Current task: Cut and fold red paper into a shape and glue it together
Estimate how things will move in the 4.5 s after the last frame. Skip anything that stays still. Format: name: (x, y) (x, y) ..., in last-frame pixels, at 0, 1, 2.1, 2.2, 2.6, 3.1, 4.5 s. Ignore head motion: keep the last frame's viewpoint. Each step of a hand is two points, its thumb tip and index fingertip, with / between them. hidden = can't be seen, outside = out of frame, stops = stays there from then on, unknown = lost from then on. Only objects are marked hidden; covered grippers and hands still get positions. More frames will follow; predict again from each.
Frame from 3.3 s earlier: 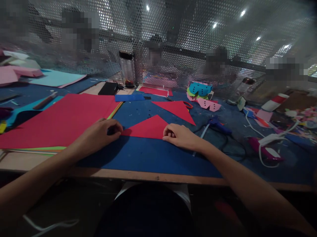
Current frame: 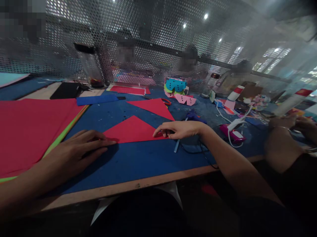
left hand: (105, 149)/(117, 142) (116, 143)/(124, 139) (121, 140)/(120, 142) (121, 139)/(120, 142) (118, 140)/(121, 140) (119, 137)/(115, 137) (97, 138)/(97, 139)
right hand: (173, 137)/(155, 138) (148, 141)/(147, 139) (145, 141)/(146, 139) (145, 140)/(146, 139) (146, 138)/(147, 139) (146, 137)/(151, 137) (147, 137)/(152, 138)

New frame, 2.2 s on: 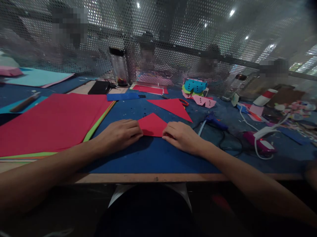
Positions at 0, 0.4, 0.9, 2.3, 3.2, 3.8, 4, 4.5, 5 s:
left hand: (142, 134)/(140, 136) (140, 134)/(141, 134) (140, 131)/(136, 131) (122, 130)/(122, 131) (120, 130)/(119, 131) (120, 131)/(118, 131) (121, 130)/(117, 131) (121, 132)/(128, 133) (142, 132)/(136, 133)
right hand: (163, 137)/(164, 136) (164, 136)/(165, 136) (164, 134)/(168, 135) (164, 134)/(169, 136) stops

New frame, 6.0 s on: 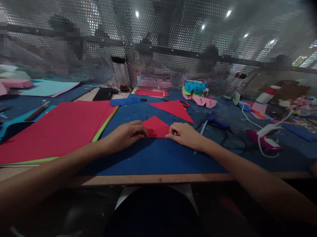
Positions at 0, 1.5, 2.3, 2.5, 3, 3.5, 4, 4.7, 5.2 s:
left hand: (145, 134)/(146, 137) (155, 134)/(148, 136) (154, 134)/(158, 136) (154, 135)/(158, 136) (154, 135)/(160, 135) stops
right hand: (166, 135)/(172, 137) (166, 135)/(172, 136) (166, 135)/(172, 137) (166, 135)/(172, 137) (166, 135)/(173, 137) (167, 135)/(173, 137) (170, 136)/(175, 137) (178, 137)/(181, 138) (183, 137)/(186, 137)

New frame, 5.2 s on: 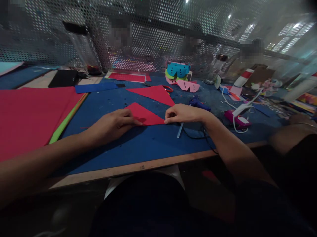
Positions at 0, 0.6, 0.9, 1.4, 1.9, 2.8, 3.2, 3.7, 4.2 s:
right hand: (166, 123)/(169, 123) (167, 123)/(170, 123) (167, 123)/(170, 123) (167, 123)/(175, 122) (171, 122)/(176, 123) (166, 117)/(162, 117) (150, 123)/(148, 124) (153, 123)/(151, 124) (160, 124)/(158, 123)

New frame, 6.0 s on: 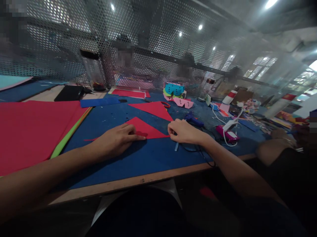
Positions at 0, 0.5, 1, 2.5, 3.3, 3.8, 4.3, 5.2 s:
left hand: (135, 139)/(146, 139) (134, 138)/(142, 139) (139, 136)/(139, 138) (127, 138)/(127, 139) (114, 139)/(112, 139) (110, 139)/(109, 139) (102, 139)/(99, 140) (96, 136)/(98, 137)
right hand: (174, 135)/(173, 136) (150, 135)/(149, 136) stops

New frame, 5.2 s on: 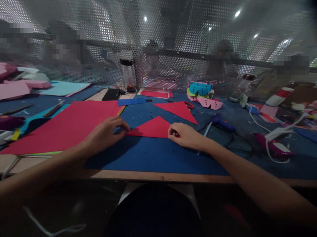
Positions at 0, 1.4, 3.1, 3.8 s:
left hand: (127, 130)/(128, 131) (144, 133)/(143, 135) unknown

